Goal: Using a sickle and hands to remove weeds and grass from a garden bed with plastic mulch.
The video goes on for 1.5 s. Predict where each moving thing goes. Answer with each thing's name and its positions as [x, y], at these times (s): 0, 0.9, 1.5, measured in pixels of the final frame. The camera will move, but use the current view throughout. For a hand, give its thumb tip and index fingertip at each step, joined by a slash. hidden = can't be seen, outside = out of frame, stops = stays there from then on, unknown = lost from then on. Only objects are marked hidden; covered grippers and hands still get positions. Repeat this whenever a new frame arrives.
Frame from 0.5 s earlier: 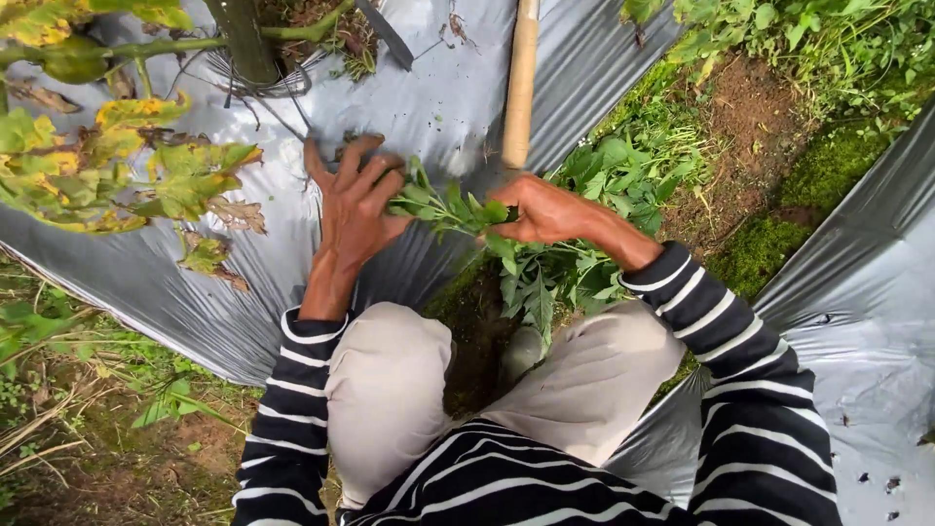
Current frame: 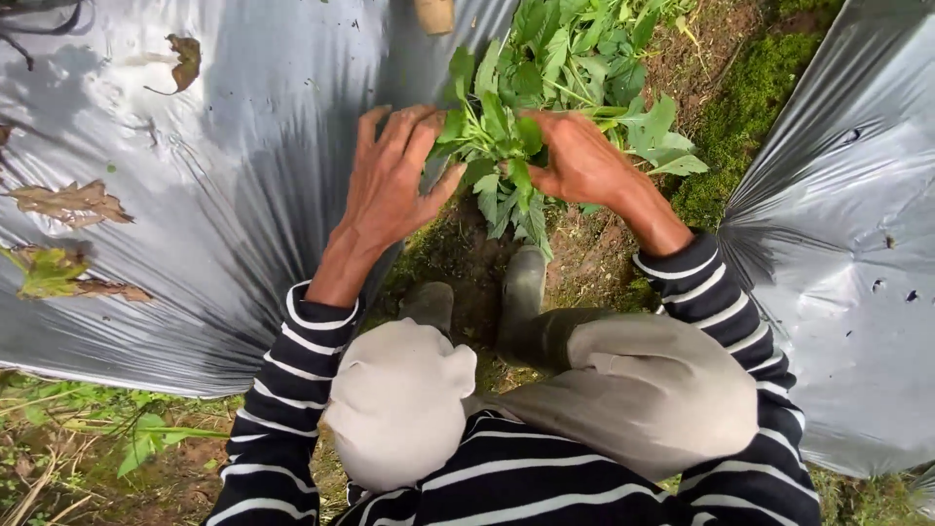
small bunch of green weeds: [489, 136] [622, 150] [632, 133]
left hand: [460, 165]/[447, 127] [523, 181]/[522, 180] [535, 177]/[532, 177]
right hand: [531, 166]/[519, 142] [627, 175]/[631, 147] [692, 237]/[692, 225]

